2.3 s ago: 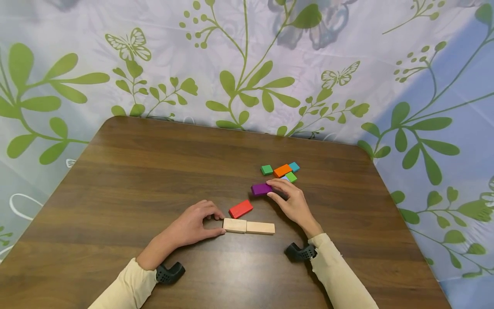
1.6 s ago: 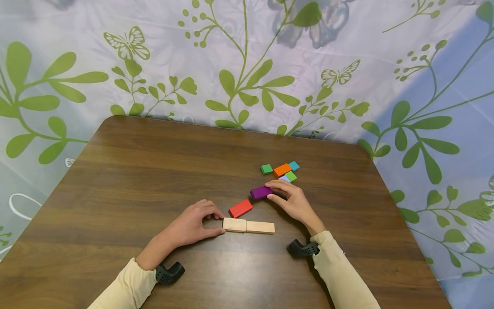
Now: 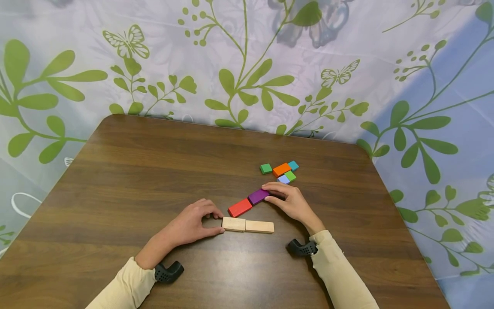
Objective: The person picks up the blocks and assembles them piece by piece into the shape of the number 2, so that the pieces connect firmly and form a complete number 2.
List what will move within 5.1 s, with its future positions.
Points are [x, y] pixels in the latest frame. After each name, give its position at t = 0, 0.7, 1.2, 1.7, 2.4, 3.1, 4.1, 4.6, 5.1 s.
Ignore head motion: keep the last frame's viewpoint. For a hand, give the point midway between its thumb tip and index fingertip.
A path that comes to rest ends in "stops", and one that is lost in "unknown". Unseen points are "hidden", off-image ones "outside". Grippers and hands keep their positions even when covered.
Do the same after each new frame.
right hand: [267, 195] [266, 196] [265, 196] [265, 197] [265, 196] [270, 190] [282, 177] [287, 168] [288, 166]

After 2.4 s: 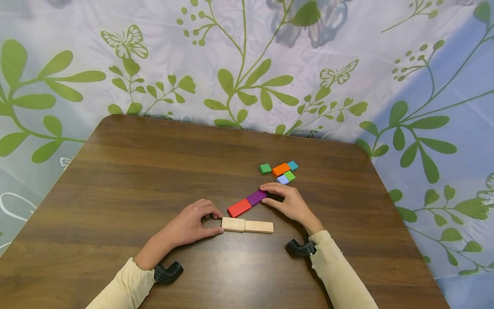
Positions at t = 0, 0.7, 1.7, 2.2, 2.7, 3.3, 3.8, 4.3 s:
right hand: [264, 196] [269, 190] [281, 177] [286, 168] [287, 166] [286, 168] [284, 168] [282, 169]

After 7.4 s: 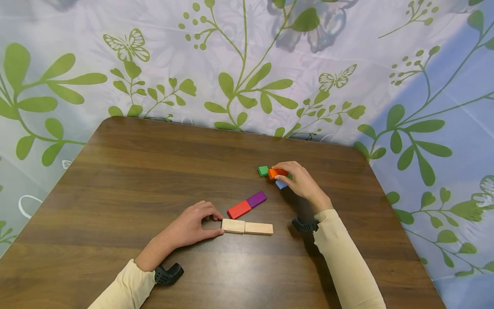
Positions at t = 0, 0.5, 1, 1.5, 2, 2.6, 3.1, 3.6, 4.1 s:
orange rectangular block: [278, 173] [277, 174] [268, 172] [256, 175] [249, 177] [248, 173] stops
right hand: [278, 174] [277, 174] [268, 172] [255, 175] [248, 178] [247, 173] [246, 171] [252, 168] [264, 171]

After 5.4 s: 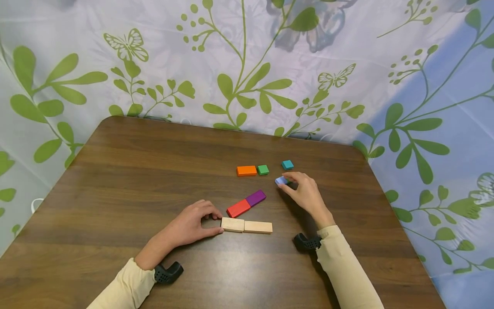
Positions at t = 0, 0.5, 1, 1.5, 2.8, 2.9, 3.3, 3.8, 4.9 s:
pale blue square block: [281, 182] [281, 183] [280, 182] [276, 182] [267, 187] stops
right hand: [285, 181] [284, 183] [284, 185] [281, 186] [272, 191] [272, 191] [272, 192] [271, 192] [278, 186]

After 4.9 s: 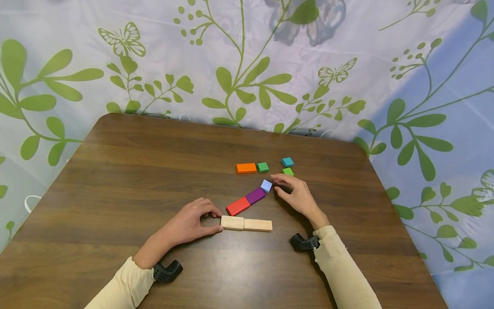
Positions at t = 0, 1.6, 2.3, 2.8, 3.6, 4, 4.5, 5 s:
right hand: [277, 183] [292, 172] [272, 164] [268, 166] [272, 168] [273, 171] [273, 173] [273, 175]

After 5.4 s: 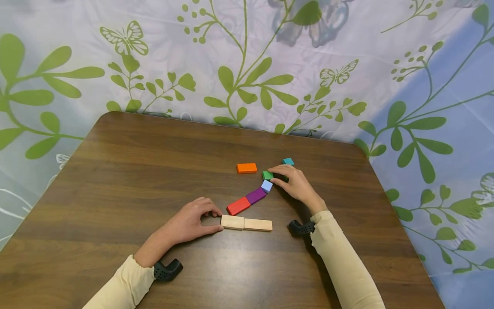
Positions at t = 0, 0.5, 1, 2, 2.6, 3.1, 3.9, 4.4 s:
lime green square block: [288, 174] [288, 174] [288, 174] [287, 169] [284, 176] [279, 171] [270, 164] [264, 164]
right hand: [273, 176] [276, 175] [281, 173] [289, 168] [287, 176] [283, 170] [273, 164] [267, 164]

